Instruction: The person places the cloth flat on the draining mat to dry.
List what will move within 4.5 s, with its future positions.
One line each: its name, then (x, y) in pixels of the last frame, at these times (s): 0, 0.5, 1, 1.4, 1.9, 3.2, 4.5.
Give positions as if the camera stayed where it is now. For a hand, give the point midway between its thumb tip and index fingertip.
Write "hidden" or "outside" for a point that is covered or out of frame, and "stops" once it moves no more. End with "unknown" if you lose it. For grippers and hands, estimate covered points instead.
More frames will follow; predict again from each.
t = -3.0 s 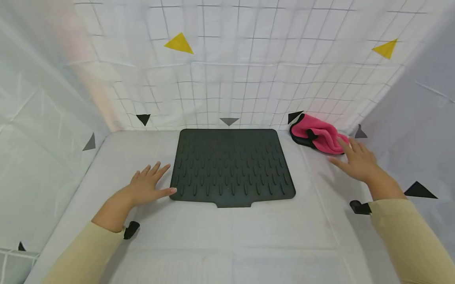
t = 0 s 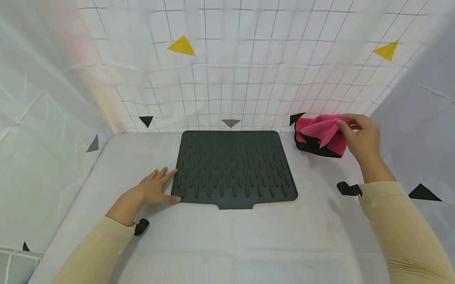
pink cloth with black trim: (321, 134) (315, 128) (291, 117) (268, 117) (248, 128) (239, 155) (240, 154)
right hand: (345, 118) (333, 103) (310, 92) (285, 94) (261, 107) (243, 162) (275, 153)

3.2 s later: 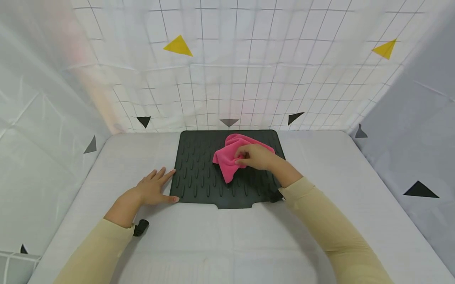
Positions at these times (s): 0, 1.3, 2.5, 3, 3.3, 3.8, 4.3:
right hand: (241, 163) (273, 153) (279, 152) (278, 155) (277, 155) (276, 150) (277, 146)

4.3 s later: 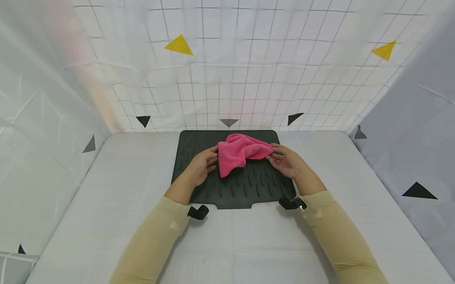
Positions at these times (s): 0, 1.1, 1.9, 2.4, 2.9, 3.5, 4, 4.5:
pink cloth with black trim: (240, 151) (240, 154) (236, 159) (235, 158) (235, 156) (235, 164) (236, 167) (235, 168)
left hand: (222, 150) (200, 142) (203, 155) (205, 167) (203, 165) (203, 177) (203, 180) (202, 181)
right hand: (277, 146) (287, 137) (281, 147) (278, 161) (277, 156) (278, 171) (278, 176) (277, 180)

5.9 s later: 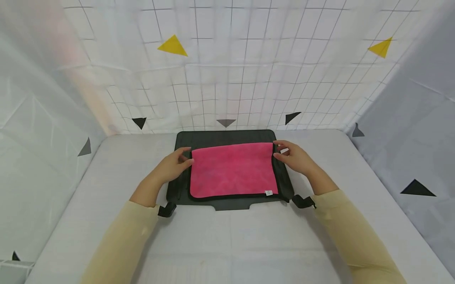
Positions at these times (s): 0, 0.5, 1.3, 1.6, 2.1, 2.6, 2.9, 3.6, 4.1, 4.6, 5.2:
pink cloth with black trim: (233, 170) (233, 170) (234, 171) (235, 173) (235, 172) (234, 166) (234, 170) (233, 166) (232, 159) (231, 161) (231, 163)
left hand: (197, 155) (201, 154) (198, 166) (200, 177) (204, 163) (202, 155) (202, 161) (200, 147) (198, 135) (197, 140) (198, 141)
right hand: (279, 149) (274, 149) (279, 157) (279, 167) (276, 156) (275, 146) (272, 151) (271, 142) (270, 129) (265, 132) (265, 137)

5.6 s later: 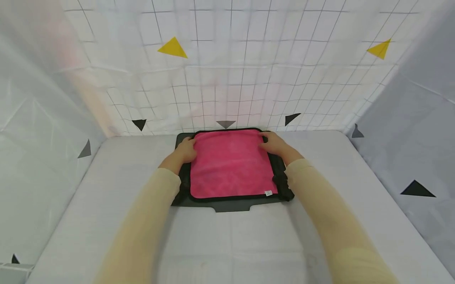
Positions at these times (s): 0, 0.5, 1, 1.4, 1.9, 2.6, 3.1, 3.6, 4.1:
left hand: (200, 144) (198, 160) (192, 172) (193, 182) (197, 183) (202, 188) (200, 191) stops
right hand: (264, 139) (270, 150) (277, 159) (280, 168) (279, 176) (275, 182) (277, 185) (277, 189) (279, 186)

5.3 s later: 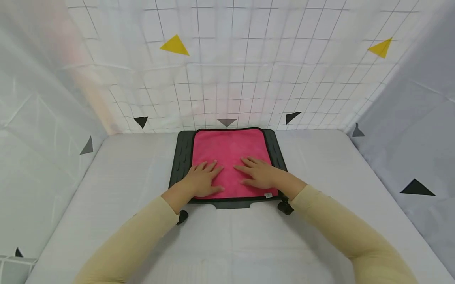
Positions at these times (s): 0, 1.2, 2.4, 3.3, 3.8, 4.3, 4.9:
left hand: (228, 178) (220, 151) (227, 146) (220, 145) (215, 147) (206, 166) (203, 175)
right hand: (242, 175) (248, 149) (234, 143) (247, 143) (253, 142) (259, 156) (267, 165)

